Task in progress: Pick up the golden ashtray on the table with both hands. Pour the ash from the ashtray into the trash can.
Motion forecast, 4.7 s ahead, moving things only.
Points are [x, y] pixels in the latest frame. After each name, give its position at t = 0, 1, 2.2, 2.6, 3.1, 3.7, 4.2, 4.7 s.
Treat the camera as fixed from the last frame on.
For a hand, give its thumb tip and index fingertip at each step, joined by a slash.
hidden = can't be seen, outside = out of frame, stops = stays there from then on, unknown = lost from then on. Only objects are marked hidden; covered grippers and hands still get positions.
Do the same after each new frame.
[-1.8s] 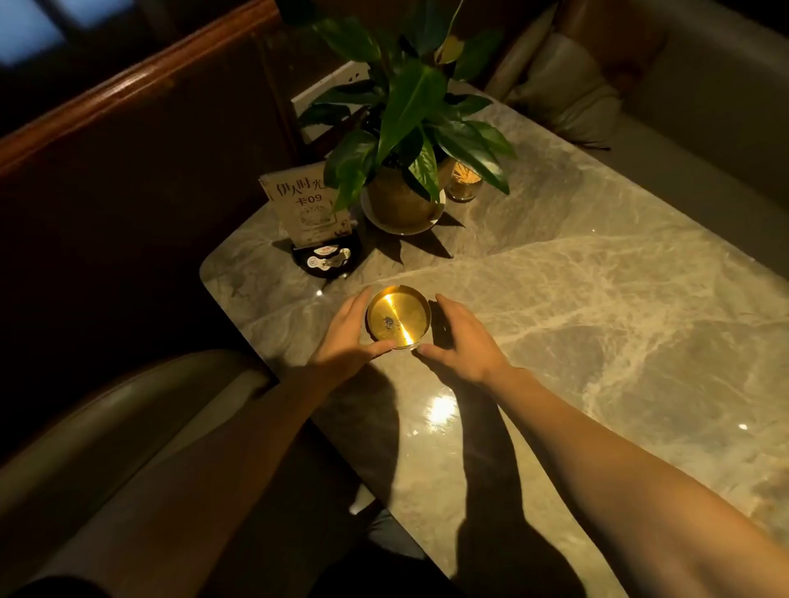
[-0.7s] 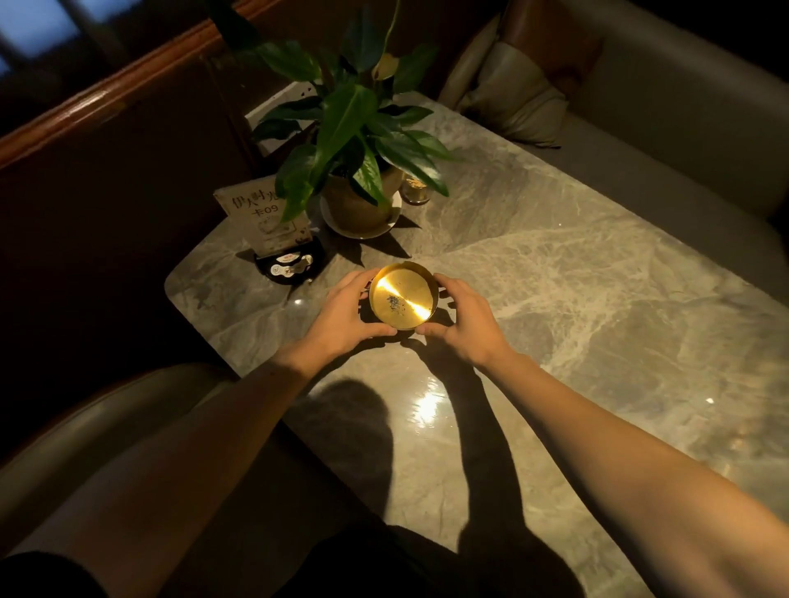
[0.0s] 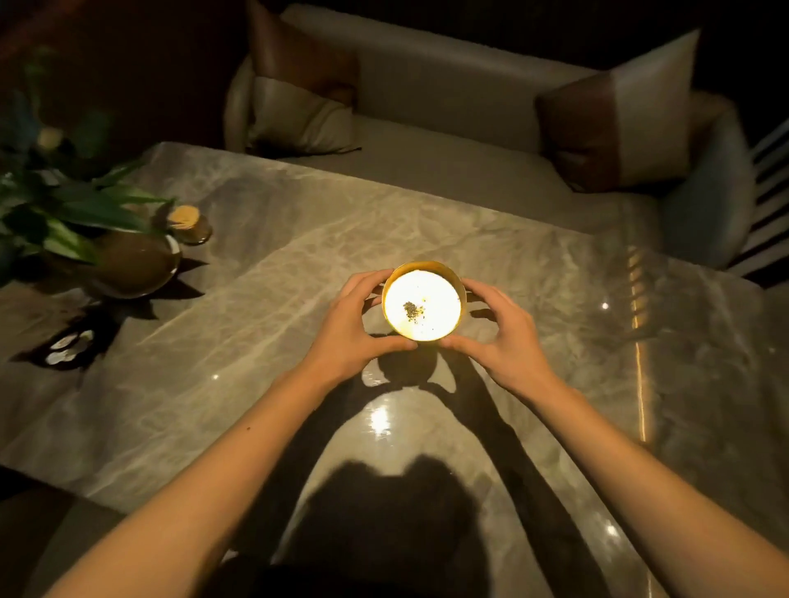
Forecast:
golden ashtray: [423, 302] [594, 332] outside outside outside outside outside [784, 498]
left hand: [415, 347]/[397, 274] [580, 376]/[564, 297] outside outside outside outside outside outside/[773, 488]
right hand: [436, 341]/[457, 280] [601, 378]/[630, 320] outside outside outside outside outside outside/[786, 491]

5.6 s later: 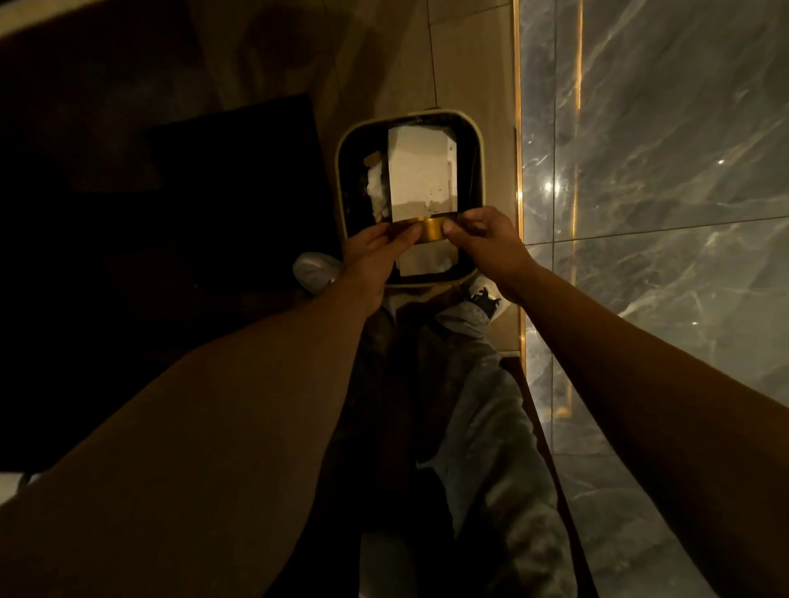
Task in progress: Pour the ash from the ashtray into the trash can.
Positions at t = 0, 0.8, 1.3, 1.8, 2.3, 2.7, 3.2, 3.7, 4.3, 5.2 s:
golden ashtray: [428, 229] [417, 213] [424, 214] [419, 214] [427, 217] [425, 217] [424, 228] [429, 230] [426, 221] [420, 221]
left hand: [417, 236]/[410, 229] [396, 210]/[383, 204] [429, 248]/[390, 191] [425, 252]/[388, 181] [439, 255]/[404, 182] [448, 254]/[413, 193] [451, 260]/[413, 207] [460, 268]/[425, 216] [452, 257]/[414, 205] [447, 253]/[410, 201]
right hand: [445, 224]/[454, 221] [445, 220]/[436, 209] [450, 223]/[444, 197] [443, 219]/[436, 194] [436, 211]/[433, 200] [434, 226]/[428, 186] [437, 244]/[425, 203] [443, 238]/[425, 194] [445, 241]/[423, 198] [435, 231]/[417, 188]

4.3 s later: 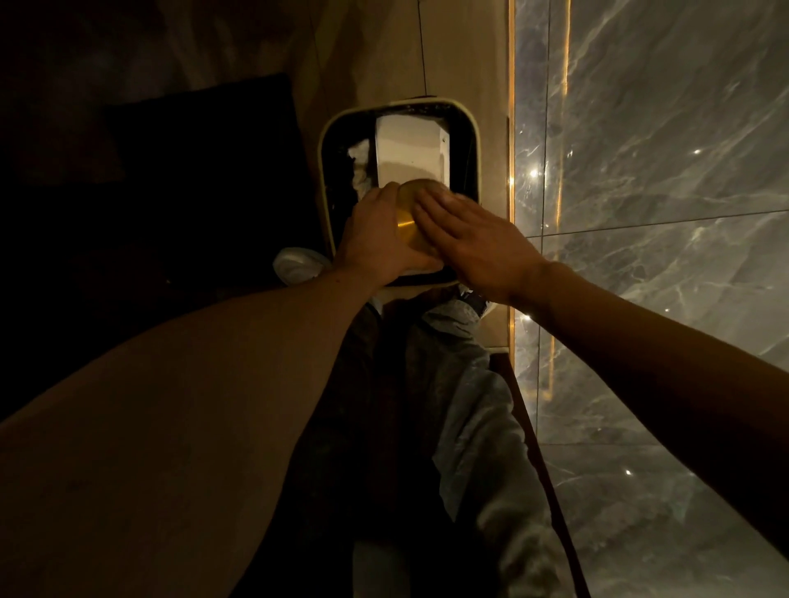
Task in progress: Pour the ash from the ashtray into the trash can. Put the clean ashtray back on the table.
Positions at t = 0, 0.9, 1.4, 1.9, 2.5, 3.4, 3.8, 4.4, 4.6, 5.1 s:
golden ashtray: [418, 222] [412, 222] [422, 223] [434, 222] [462, 202] hidden hidden hidden hidden hidden
left hand: [446, 262]/[405, 203] [441, 257]/[400, 199] [445, 264]/[401, 200] [454, 241]/[416, 213] [424, 147]/[424, 166] unknown
right hand: [438, 243]/[416, 197] [428, 233]/[409, 186] [444, 228]/[427, 182] [470, 207]/[453, 196] [522, 176]/[509, 170] unknown

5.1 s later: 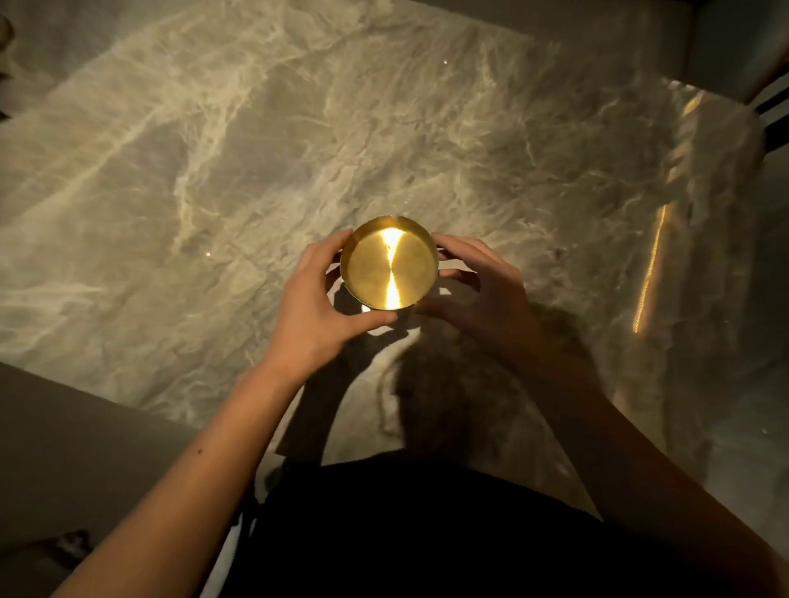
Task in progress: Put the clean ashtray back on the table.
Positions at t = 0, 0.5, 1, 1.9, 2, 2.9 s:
golden ashtray: [390, 263] [224, 225] [106, 237] outside outside outside
left hand: [400, 321]/[357, 235] [231, 280]/[188, 198] [118, 287]/[72, 212] outside outside outside
right hand: [409, 308]/[431, 241] [232, 261]/[268, 201] [130, 276]/[157, 210] outside outside outside

